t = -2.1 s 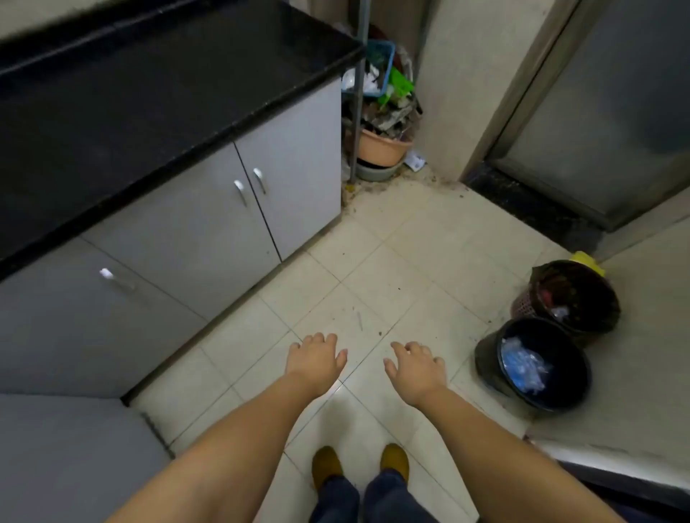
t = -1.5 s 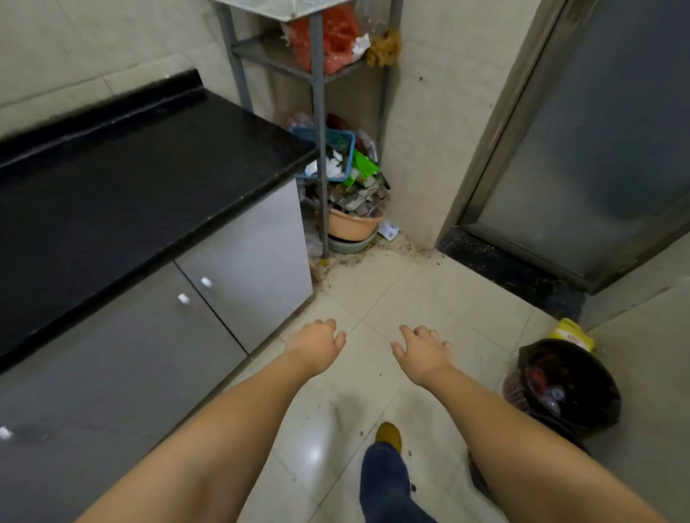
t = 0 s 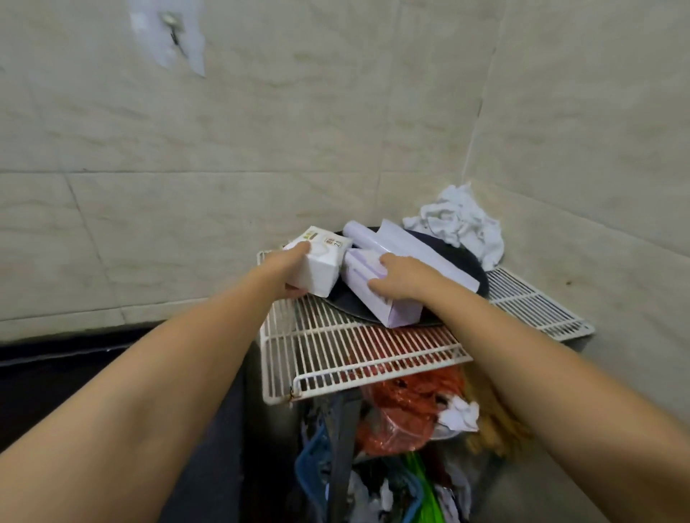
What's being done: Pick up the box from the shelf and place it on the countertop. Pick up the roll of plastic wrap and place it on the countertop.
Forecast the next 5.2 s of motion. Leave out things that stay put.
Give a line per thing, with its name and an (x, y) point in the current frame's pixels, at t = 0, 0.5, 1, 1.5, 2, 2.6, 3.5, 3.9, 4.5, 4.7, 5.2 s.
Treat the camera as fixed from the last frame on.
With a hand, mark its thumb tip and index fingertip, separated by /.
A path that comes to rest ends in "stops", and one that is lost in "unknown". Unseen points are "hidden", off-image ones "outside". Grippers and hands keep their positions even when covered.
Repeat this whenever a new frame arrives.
white rectangular tissue pack: (318, 261) (148, 252) outside outside outside stops
purple and white cardboard box: (379, 289) (236, 242) (47, 466) (79, 506) (79, 506) (79, 506) (79, 506) (88, 499) outside outside hidden
thick roll of plastic wrap: (404, 257) (404, 257) (404, 257) (404, 257) (404, 257) (409, 257) (179, 240) (131, 370) (105, 400) outside hidden
printed white wrapping paper: (429, 257) (429, 257) (429, 257) (429, 257) (429, 257) (414, 259) (184, 248) (136, 373) (111, 402) outside hidden
left hand: (309, 243)/(302, 256) (130, 248)/(117, 251) outside outside (286, 284)/(288, 274) (372, 295)/(369, 290) (165, 344)/(165, 351) (103, 451)/(59, 466) outside outside unknown
right hand: (369, 279)/(383, 259) (239, 236)/(254, 218) (61, 458)/(87, 422) (79, 463)/(110, 414) (333, 249)/(332, 246) (410, 271)/(429, 247) (195, 259)/(225, 257) (147, 380)/(185, 374) (122, 410)/(157, 398) outside unknown

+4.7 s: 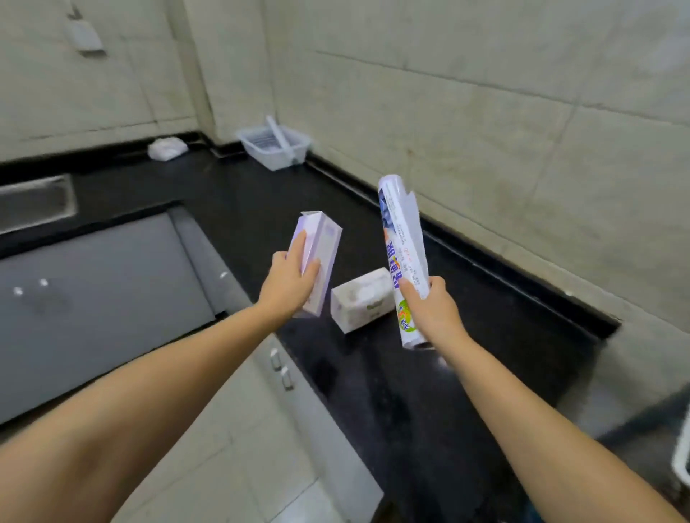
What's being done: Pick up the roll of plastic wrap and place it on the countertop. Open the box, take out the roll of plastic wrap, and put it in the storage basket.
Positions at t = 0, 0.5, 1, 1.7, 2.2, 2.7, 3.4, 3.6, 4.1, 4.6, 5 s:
purple and white cardboard box: (315, 262) (84, 307) (71, 259) (173, 161) (235, 162) (252, 181) (219, 131) (222, 127) (218, 123) stops
thick roll of plastic wrap: (404, 262) (191, 271) (142, 235) (222, 157) (269, 167) (280, 183) (273, 186) stops
printed white wrapping paper: (405, 265) (193, 274) (145, 239) (224, 161) (272, 171) (283, 188) (278, 199) stops
left hand: (315, 257)/(301, 229) (77, 302)/(57, 270) (66, 254)/(56, 228) (173, 158)/(169, 143) (237, 162)/(244, 152) (251, 184)/(257, 172) (228, 139)/(239, 122) (231, 142)/(241, 127) (229, 140)/(241, 124) (226, 133)/(236, 117) (221, 134)/(232, 116)
right hand: (402, 280)/(417, 287) (201, 288)/(231, 286) (152, 250)/(184, 252) (224, 167)/(243, 173) (268, 174)/(282, 183) (273, 194)/(291, 197) (226, 134)/(236, 125) (230, 123)/(240, 123) (239, 124)/(236, 125) (243, 131)/(251, 117) (232, 111)/(233, 116)

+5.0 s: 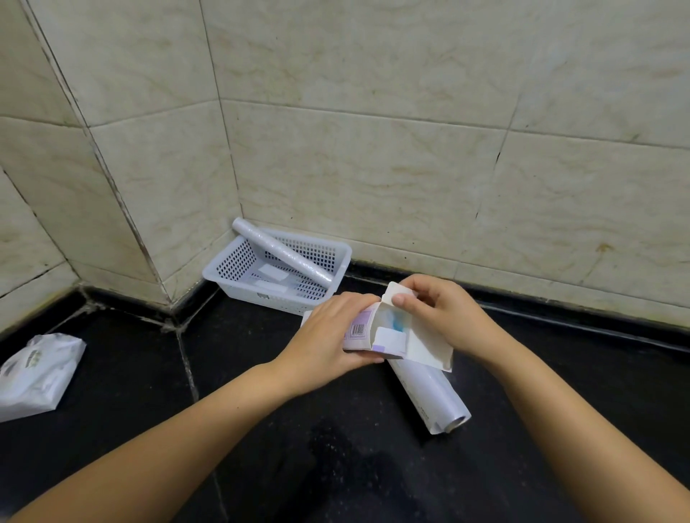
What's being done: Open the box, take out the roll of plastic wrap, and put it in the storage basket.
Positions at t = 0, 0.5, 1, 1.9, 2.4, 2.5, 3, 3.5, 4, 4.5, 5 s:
purple and white cardboard box: (361, 329) (349, 308) (336, 307) (335, 312) (287, 389) (293, 386) stops
thick roll of plastic wrap: (420, 377) (420, 377) (420, 377) (420, 377) (420, 377) (420, 377) (420, 377) (420, 377) (420, 377) (401, 351) (338, 235)
printed white wrapping paper: (422, 386) (422, 386) (422, 386) (422, 386) (422, 386) (422, 386) (422, 386) (422, 386) (422, 386) (406, 370) (382, 378)
short flat roll of clear plastic: (395, 322) (380, 297) (378, 296) (385, 296) (389, 316) (388, 317) (317, 317) (271, 285) stops
left hand: (387, 357)/(382, 301) (382, 327)/(367, 281) (368, 322)/(359, 276) (374, 320)/(367, 279) (326, 404)/(321, 359) (342, 391)/(325, 341) (296, 300)/(293, 292) (258, 301)/(251, 296) (268, 297)/(259, 288) (382, 366)/(384, 370) (301, 303)/(304, 290)
right hand: (391, 294)/(390, 302) (388, 322)/(381, 311) (386, 292)/(381, 285) (381, 299)/(400, 315) (421, 314)/(414, 317) (421, 318)/(412, 318) (331, 308)/(327, 302) (276, 276)/(279, 280) (320, 263)/(321, 263) (406, 372)/(420, 345) (351, 263)/(358, 237)

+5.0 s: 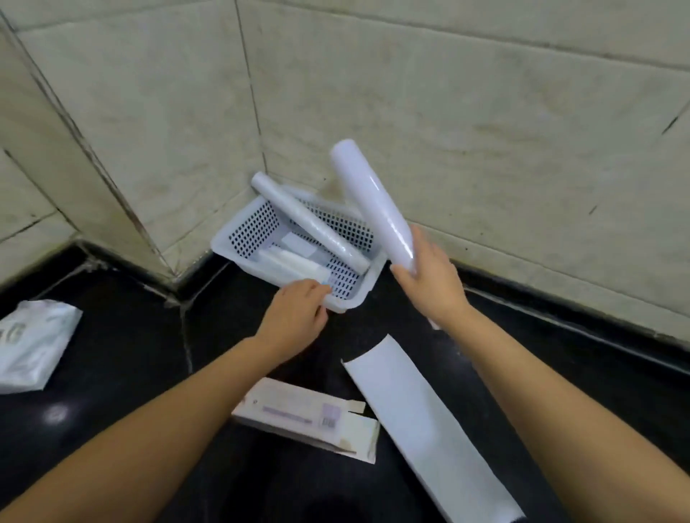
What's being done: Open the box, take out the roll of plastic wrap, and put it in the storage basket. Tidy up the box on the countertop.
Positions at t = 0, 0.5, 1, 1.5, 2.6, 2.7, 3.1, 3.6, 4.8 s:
white rectangular tissue pack: hidden hidden hidden outside outside (638, 464) (159, 405) (129, 434) (148, 467)
thick roll of plastic wrap: (383, 221) (292, 224) (302, 230) stops
crumpled white tissue pack: (36, 344) (36, 344) (36, 344) (36, 344) (36, 344) (36, 344) (36, 344) (21, 346) (152, 414)
left hand: (323, 305)/(330, 285) (288, 278)/(281, 286) (320, 279)/(315, 274) outside outside (517, 513)/(515, 485) (59, 511)/(74, 484) outside (3, 503)/(2, 461)
right hand: (396, 262)/(410, 225) (314, 251)/(316, 221) (383, 246)/(402, 218) outside outside (638, 468)/(663, 411) (174, 436)/(179, 359) (168, 469)/(117, 445) (145, 449)/(156, 413)

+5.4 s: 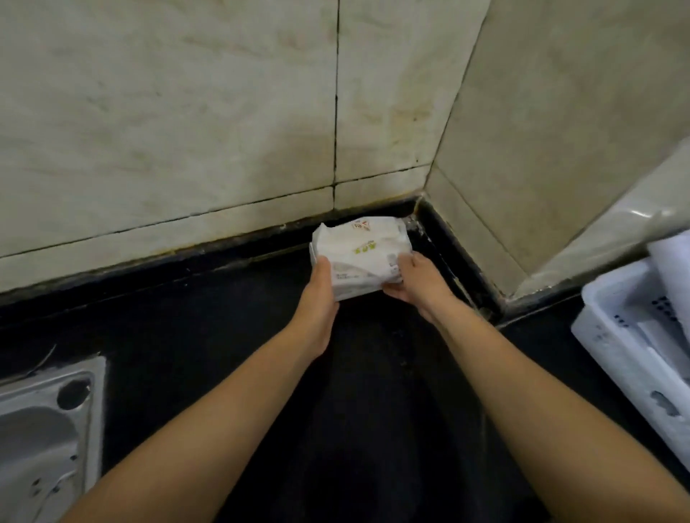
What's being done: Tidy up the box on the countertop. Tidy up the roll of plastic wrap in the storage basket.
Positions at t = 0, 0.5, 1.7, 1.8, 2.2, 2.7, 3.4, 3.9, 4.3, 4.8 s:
white rectangular tissue pack: (361, 287) (344, 253) stops
thick roll of plastic wrap: (674, 280) (674, 280) (674, 280) (674, 280) (674, 280) (674, 280) (674, 280) (674, 280) (674, 280) outside
short flat roll of clear plastic: (664, 369) (664, 369) (645, 368) (643, 369) (684, 389) outside outside (677, 366) (682, 374) (686, 383)
crumpled white tissue pack: (361, 248) (343, 220) stops
small clear plastic packet: hidden hidden (674, 345) (674, 345) (650, 349) (672, 340) (650, 388) hidden hidden hidden
flat clear plastic bag bundle: hidden hidden hidden hidden hidden (652, 381) (677, 416) (653, 392) (673, 416) (673, 416)
left hand: (326, 257)/(341, 258) (308, 260)/(316, 257) (630, 355)/(606, 355) (628, 347)/(613, 355) (633, 332)/(644, 326) (664, 306)/(646, 310) (621, 367)/(629, 366) (627, 352)/(629, 352) (647, 372)/(683, 335) (679, 350)/(669, 336)
right hand: (399, 257)/(387, 255) (418, 251)/(430, 238) (658, 392)/(667, 374) (651, 391)/(664, 379) outside outside outside (656, 357)/(638, 348) (661, 358)/(641, 351) outside

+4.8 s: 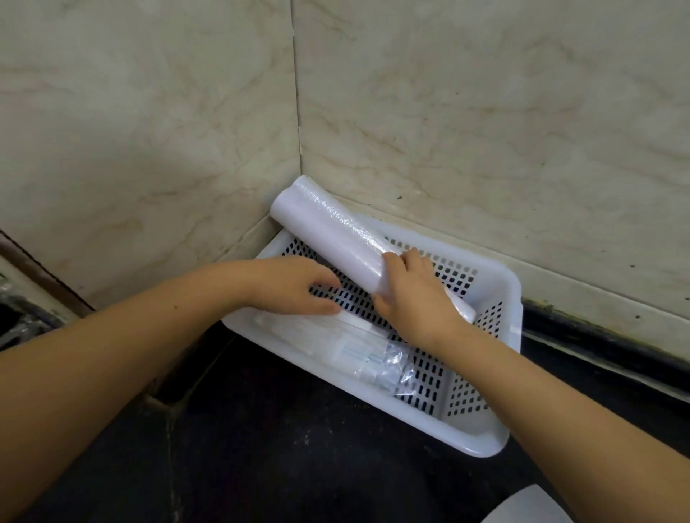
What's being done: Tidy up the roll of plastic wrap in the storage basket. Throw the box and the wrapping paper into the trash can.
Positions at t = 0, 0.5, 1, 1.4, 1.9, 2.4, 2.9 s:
thick roll of plastic wrap: (364, 260) (390, 211) (373, 247) (382, 262) (382, 262) (382, 262) hidden
printed white wrapping paper: (528, 508) (528, 508) (528, 508) (528, 508) outside hidden hidden
thin roll of plastic wrap: (372, 239) (368, 275) (366, 280) (364, 292) (364, 292) (364, 292) hidden
left hand: (339, 307)/(341, 290) (337, 277)/(358, 257) (329, 296)/(355, 266) (414, 480)/(434, 415) outside unknown
right hand: (374, 289)/(381, 253) (403, 246)/(407, 216) (390, 259)/(391, 234) (554, 425)/(531, 418) outside unknown

